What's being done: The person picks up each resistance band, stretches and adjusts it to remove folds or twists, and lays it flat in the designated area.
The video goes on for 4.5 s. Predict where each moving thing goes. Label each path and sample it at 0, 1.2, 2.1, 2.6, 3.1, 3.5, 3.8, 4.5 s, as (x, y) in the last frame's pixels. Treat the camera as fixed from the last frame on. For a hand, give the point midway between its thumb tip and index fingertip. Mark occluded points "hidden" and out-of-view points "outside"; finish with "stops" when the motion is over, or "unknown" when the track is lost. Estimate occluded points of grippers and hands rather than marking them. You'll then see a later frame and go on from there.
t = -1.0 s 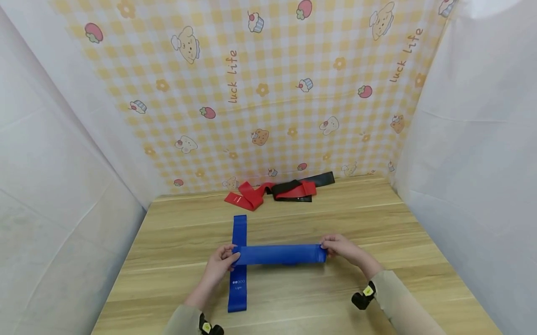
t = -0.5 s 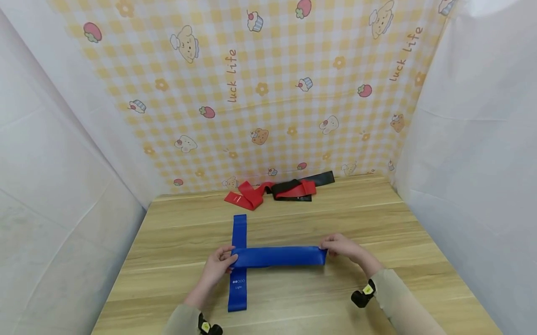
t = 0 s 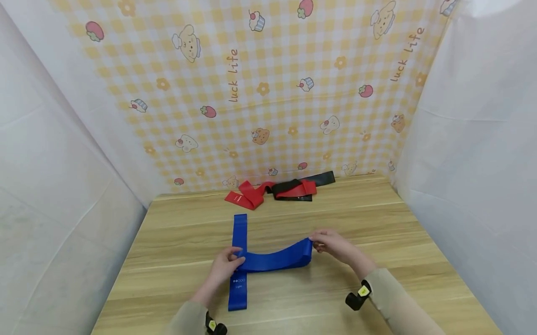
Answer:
blue resistance band: (277, 261) (283, 262) (274, 260) (272, 249) (270, 246) (273, 246) (277, 253) (279, 259)
left hand: (239, 256) (273, 257) (265, 248) (248, 228) (226, 224) (222, 235) (226, 248) (229, 258)
right hand: (307, 242) (276, 250) (272, 254) (275, 261) (304, 257) (309, 254) (315, 253) (312, 249)

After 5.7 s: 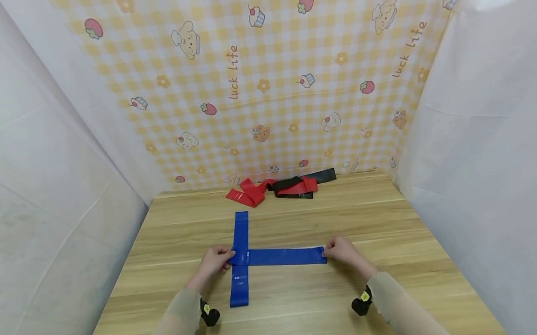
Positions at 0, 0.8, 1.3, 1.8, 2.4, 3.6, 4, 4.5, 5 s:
blue resistance band: (279, 257) (278, 253) (276, 247) (274, 239) (273, 243) (272, 245) (270, 246) (266, 248) (262, 250)
left hand: (229, 257) (226, 258) (226, 251) (230, 254) (235, 269) (250, 290) (254, 293) (256, 295) (256, 299)
right hand: (324, 257) (319, 243) (316, 228) (310, 213) (304, 207) (287, 201) (280, 200) (272, 201) (262, 205)

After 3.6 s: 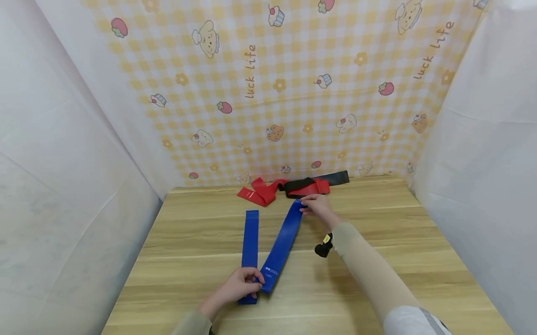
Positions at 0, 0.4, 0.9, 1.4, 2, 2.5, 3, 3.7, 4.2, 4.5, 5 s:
blue resistance band: (283, 246) (280, 247) (277, 248) (272, 250) stops
left hand: (259, 289) (263, 292) (265, 295) (265, 298) (266, 299) stops
right hand: (298, 202) (291, 201) (283, 201) (274, 205) (267, 207) (266, 210) stops

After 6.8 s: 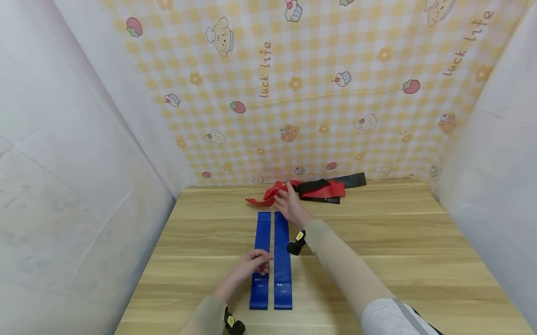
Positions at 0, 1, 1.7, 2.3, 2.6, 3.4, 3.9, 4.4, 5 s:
red resistance band: (270, 195) (241, 191) (263, 220) (284, 221) (286, 222) (290, 252) (292, 254) (296, 253) (297, 255)
left hand: (269, 258) (238, 205) (248, 209) (265, 216) (259, 217) (250, 228) (251, 232) stops
right hand: (282, 185) (261, 183) (276, 217) (289, 226) (293, 230) (307, 257) (315, 269) (324, 264) (328, 266)

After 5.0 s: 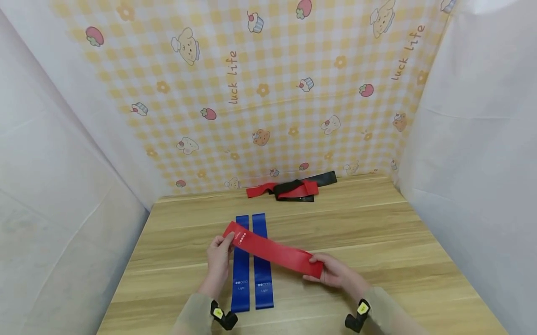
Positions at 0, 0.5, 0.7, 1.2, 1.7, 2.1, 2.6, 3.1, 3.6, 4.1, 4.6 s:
left hand: (227, 239) (226, 239) (228, 237) (229, 233) (229, 237) (229, 238) (228, 243) (229, 247) (232, 256) (233, 263) (240, 267)
right hand: (304, 260) (309, 253) (312, 251) (311, 248) (314, 247) (314, 242) (311, 234) (309, 230) (309, 225) (306, 221) (304, 217)

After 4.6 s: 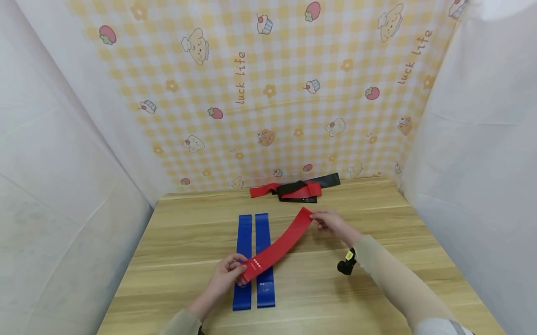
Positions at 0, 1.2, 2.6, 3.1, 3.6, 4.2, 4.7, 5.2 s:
left hand: (243, 265) (264, 282) (282, 280) (285, 285) (285, 288) (285, 289) (286, 292) (286, 295)
right hand: (307, 217) (299, 210) (286, 197) (282, 200) (281, 204) (283, 207) stops

